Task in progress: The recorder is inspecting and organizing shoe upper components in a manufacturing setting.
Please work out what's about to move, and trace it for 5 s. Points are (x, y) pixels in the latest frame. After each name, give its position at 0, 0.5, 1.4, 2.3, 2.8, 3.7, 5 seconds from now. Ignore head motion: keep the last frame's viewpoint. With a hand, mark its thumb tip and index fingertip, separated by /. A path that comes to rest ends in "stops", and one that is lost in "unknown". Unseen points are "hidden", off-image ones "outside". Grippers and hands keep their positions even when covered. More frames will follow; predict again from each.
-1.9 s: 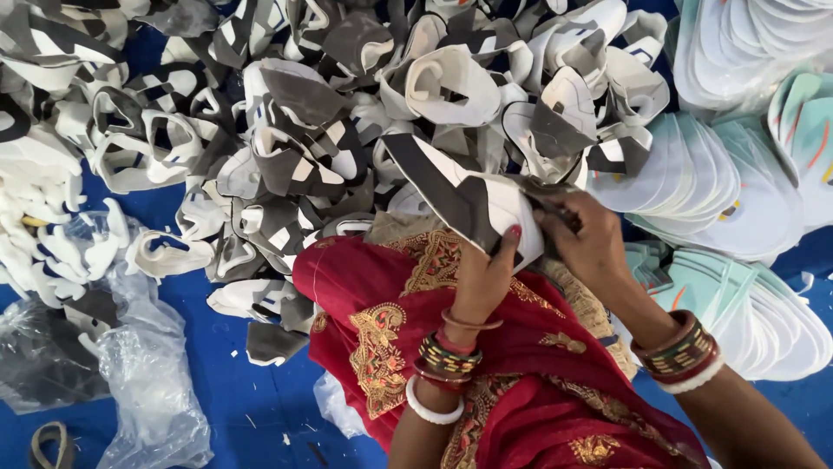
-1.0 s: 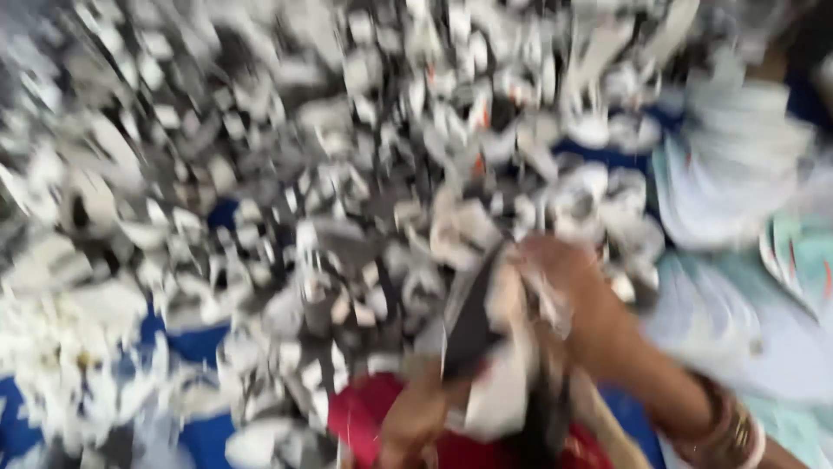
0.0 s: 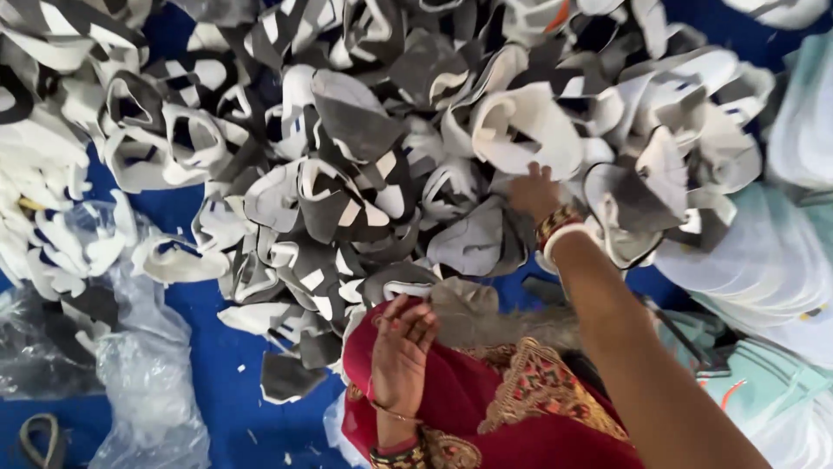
white and grey shoe upper with orange heel: (525, 130) (528, 108) (481, 429) (432, 418) (462, 327) (553, 274) (625, 364)
flat white fabric strip: hidden (527, 162) (525, 207) (557, 185) stops
left hand: (384, 325)/(405, 300) (410, 311)/(422, 286) outside/(460, 417) outside/(474, 387) (474, 410)/(475, 366) (572, 282)/(590, 273) (614, 448)/(624, 407)
right hand: (514, 191)/(516, 182) (558, 162)/(550, 154) (535, 353)/(528, 334) outside (502, 328)/(521, 307) (610, 227)/(618, 241) outside/(673, 375)

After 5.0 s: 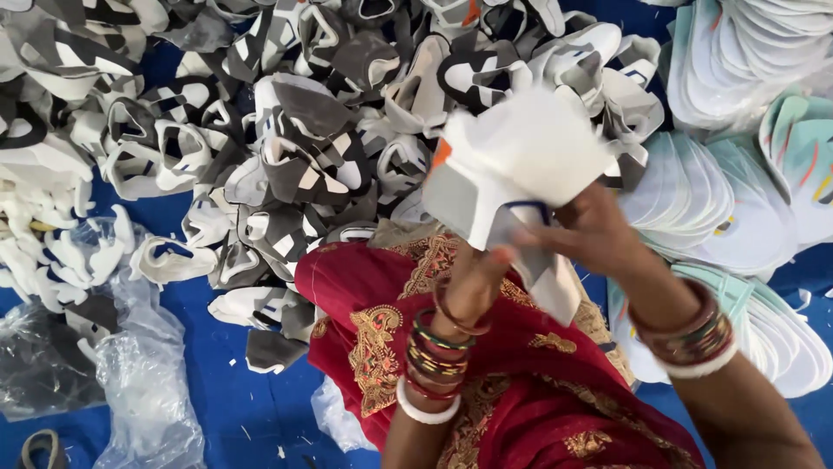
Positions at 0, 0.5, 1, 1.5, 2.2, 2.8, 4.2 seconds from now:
white and grey shoe upper with orange heel: (510, 189) (515, 193) (527, 223) (463, 192) (489, 176) (481, 340) hidden
black and white shoe upper with grey lining: (560, 130) (560, 130) (560, 130) (560, 130) (560, 130) (560, 130) (532, 99)
left hand: (502, 240)/(510, 216) (507, 207)/(497, 182) (388, 235)/(458, 220) (507, 245)/(505, 228) (511, 195)/(509, 184) (431, 337)/(443, 296) (329, 211)/(337, 195)
right hand: (540, 226)/(527, 169) (540, 172)/(542, 170) (595, 215)/(581, 200) (517, 242)/(524, 203) (550, 175)/(542, 179) (495, 309)/(473, 258) (500, 124)/(502, 125)

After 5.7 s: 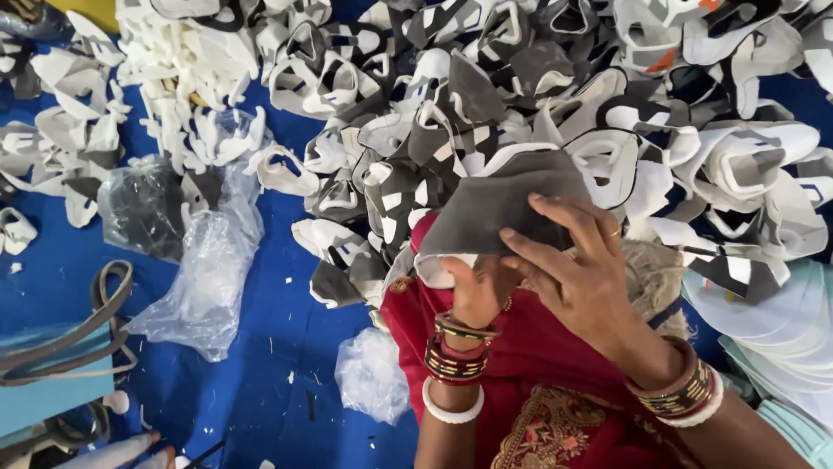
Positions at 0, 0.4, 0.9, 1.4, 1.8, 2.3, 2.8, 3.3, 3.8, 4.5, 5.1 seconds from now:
black and white shoe upper with grey lining: (505, 215) (499, 218) (528, 200) (611, 218) (614, 224) (619, 212) (664, 212) (648, 241) (694, 264) (609, 212) (642, 193)
left hand: (449, 261)/(508, 218) (543, 249)/(544, 218) (532, 214)/(541, 201) (648, 183)/(657, 193) (663, 204)/(667, 202) (670, 251)/(664, 231) (683, 221)/(706, 208) (672, 227)/(666, 207) (652, 250)/(656, 219) (661, 247)/(664, 240) (680, 214)/(679, 202)
right hand: (506, 264)/(505, 232) (573, 208)/(574, 205) (574, 124)/(583, 151) (709, 164)/(720, 187) (705, 158)/(706, 183) (711, 177)/(700, 204) (733, 269)/(768, 219) (717, 206)/(723, 204) outside/(814, 210) (685, 244)/(704, 224) (737, 203)/(722, 205)

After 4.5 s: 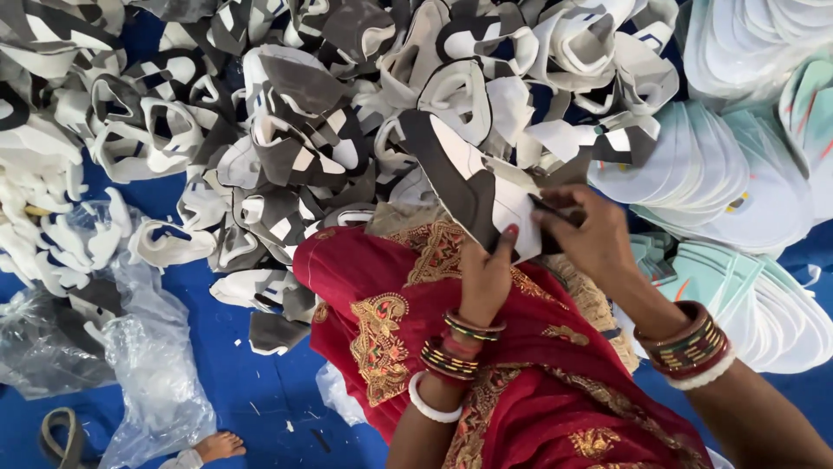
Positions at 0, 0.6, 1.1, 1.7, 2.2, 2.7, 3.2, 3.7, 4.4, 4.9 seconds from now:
black and white shoe upper with grey lining: (479, 189) (502, 154) (498, 323) hidden hidden hidden hidden hidden hidden hidden
black and white shoe upper with grey lining: (456, 99) (456, 99) (456, 99) (476, 114) (457, 92) (358, 243) (343, 253) (345, 230) (486, 175) (487, 165)
left hand: (517, 229)/(518, 219) (522, 186)/(519, 173) (396, 305)/(424, 284) (338, 206)/(353, 188) (347, 200)/(367, 186) (269, 270)/(290, 238) (304, 316)/(336, 252) (355, 268)/(355, 248) (474, 167)/(485, 169) (508, 191)/(505, 178)
right hand: (534, 220)/(544, 190) (564, 156)/(555, 160) (480, 323)/(472, 301) (481, 75)/(488, 69) (476, 111)/(479, 99) (430, 226)/(405, 208) (329, 315)/(314, 301) (312, 182)/(341, 174) (516, 113)/(529, 126) (513, 103)/(529, 129)

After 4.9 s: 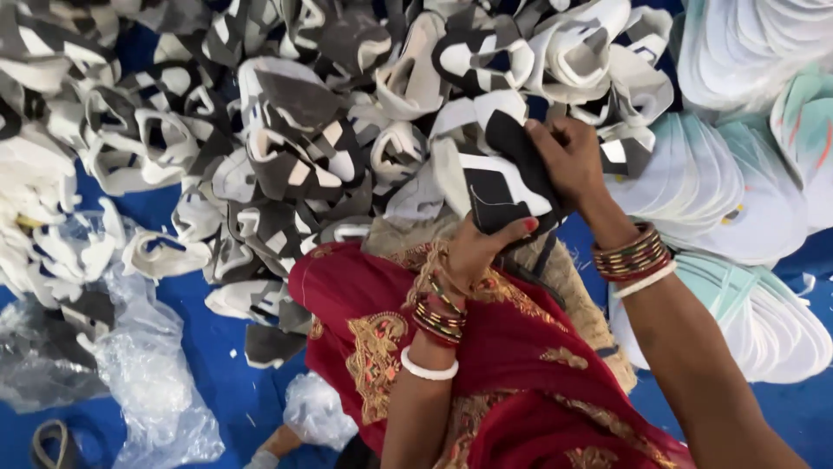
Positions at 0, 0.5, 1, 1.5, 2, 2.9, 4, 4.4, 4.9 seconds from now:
black and white shoe upper with grey lining: (498, 176) (514, 178) (516, 216) (531, 199) (548, 220) (490, 166) hidden hidden hidden
black and white shoe upper with grey lining: (416, 195) (416, 195) (416, 195) (416, 195) (416, 195) (416, 195) (416, 195) (416, 195) (426, 138)
left hand: (525, 216)/(520, 199) (532, 245)/(514, 213) (524, 248)/(526, 216) (530, 205)/(528, 190) (448, 264)/(478, 222) (534, 196)/(531, 181) (352, 264)/(360, 247) (357, 241)/(373, 223) (369, 218)/(385, 199)
right hand: (529, 117)/(546, 144) (564, 165)/(564, 183) (520, 239)/(526, 178) (558, 172)/(575, 183) (613, 232)/(605, 210) (569, 177)/(572, 167) outside (476, 124)/(473, 123) (461, 196)/(459, 189)

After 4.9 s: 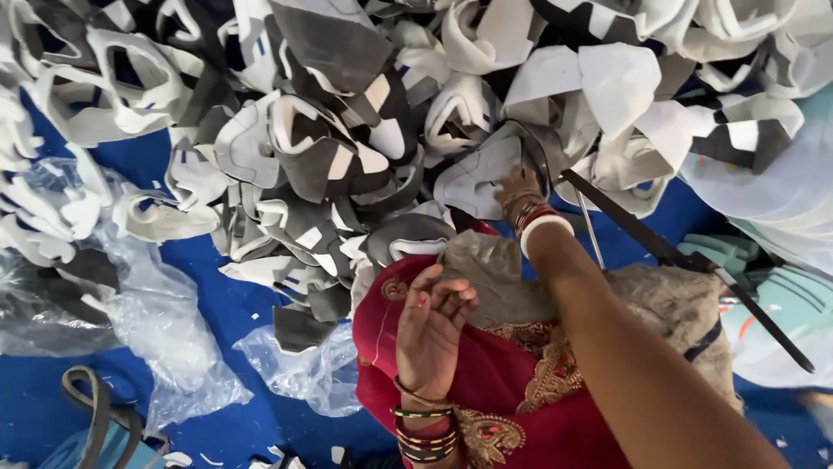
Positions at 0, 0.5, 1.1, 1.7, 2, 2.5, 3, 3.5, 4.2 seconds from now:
black and white shoe upper with grey lining: (492, 176) (478, 324) hidden hidden hidden outside hidden hidden hidden
left hand: (418, 306)/(438, 271) (417, 324)/(435, 294) outside/(378, 434) outside outside outside outside outside/(452, 450) (585, 367)/(603, 358)
right hand: (504, 198)/(501, 187) (483, 200)/(489, 189) outside outside outside outside outside outside/(490, 436) (642, 264)/(657, 278)

